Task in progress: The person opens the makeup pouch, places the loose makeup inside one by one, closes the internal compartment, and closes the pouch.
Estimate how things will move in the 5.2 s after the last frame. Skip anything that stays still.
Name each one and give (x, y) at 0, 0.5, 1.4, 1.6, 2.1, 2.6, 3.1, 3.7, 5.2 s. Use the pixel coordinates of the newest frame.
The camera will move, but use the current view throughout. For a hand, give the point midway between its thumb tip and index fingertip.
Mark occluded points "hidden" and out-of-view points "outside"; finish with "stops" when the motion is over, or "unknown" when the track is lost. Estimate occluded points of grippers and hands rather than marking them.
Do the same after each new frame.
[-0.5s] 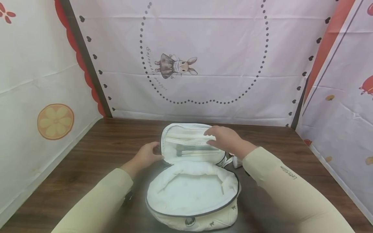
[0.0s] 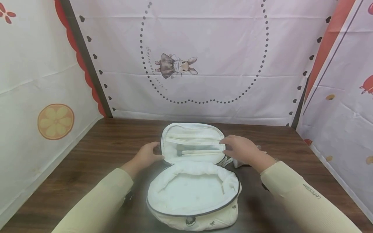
white fluffy makeup brush: (238, 163) (238, 163) (238, 163) (250, 162) (250, 163) (250, 162) (249, 156) (243, 148) (229, 133)
right hand: (220, 149) (236, 156) (248, 164) (248, 164) (247, 166) (247, 165) (246, 159) (239, 151) (221, 137)

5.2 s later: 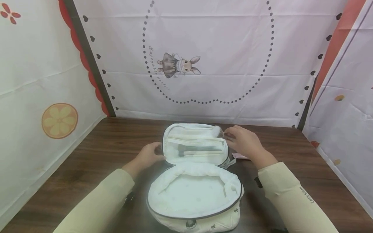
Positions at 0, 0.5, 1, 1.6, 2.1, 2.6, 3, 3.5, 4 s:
white fluffy makeup brush: (230, 137) (228, 131) (218, 131) (202, 121) (193, 127) (192, 130) (193, 133) (193, 136) (193, 139)
right hand: (223, 139) (224, 134) (212, 133) (195, 124) (188, 130) (186, 134) (189, 138) (188, 140) (191, 144)

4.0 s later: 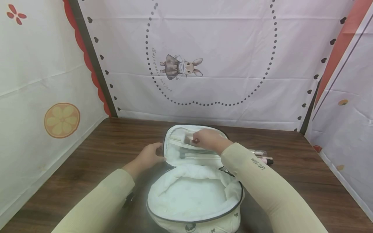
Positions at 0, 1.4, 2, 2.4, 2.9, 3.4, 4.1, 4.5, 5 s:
white fluffy makeup brush: (195, 140) (194, 148) (195, 150) (199, 151) stops
left hand: (162, 152) (162, 154) (161, 153) (161, 154) (161, 152) (159, 157) (154, 174) (152, 181) (153, 187)
right hand: (192, 145) (190, 148) (190, 146) (192, 144) (199, 140) (218, 143) (239, 152) (247, 156) (251, 157)

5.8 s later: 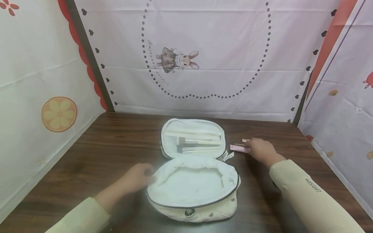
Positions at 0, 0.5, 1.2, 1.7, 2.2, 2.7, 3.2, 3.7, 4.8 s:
pink cosmetic tube with black cap: (247, 150) (247, 152) (241, 148) (218, 155) (200, 174) (193, 188) (191, 194) stops
right hand: (246, 150) (247, 155) (241, 151) (221, 160) (201, 177) (192, 191) (190, 195) (189, 196) (208, 168)

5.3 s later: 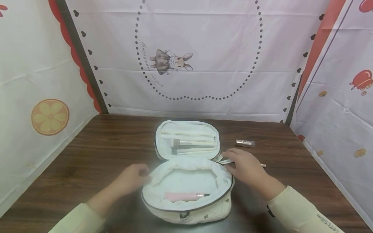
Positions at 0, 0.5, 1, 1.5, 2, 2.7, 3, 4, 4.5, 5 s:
slim metallic makeup pencil: (263, 165) (263, 165) (243, 162) (243, 162) (243, 160) (233, 152) (224, 154) (199, 175) (193, 187) (191, 189)
right hand: (222, 162) (235, 162) (242, 163) (243, 162) (243, 162) (232, 155) (222, 157) (196, 177) (191, 188) (189, 192)

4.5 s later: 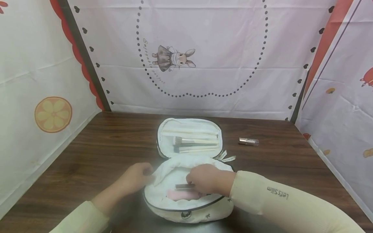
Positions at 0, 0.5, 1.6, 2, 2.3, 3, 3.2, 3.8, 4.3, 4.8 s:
right hand: (193, 188) (191, 191) (194, 182) (202, 170) (213, 159) (234, 146) (237, 145) (242, 139) (245, 141) (245, 142)

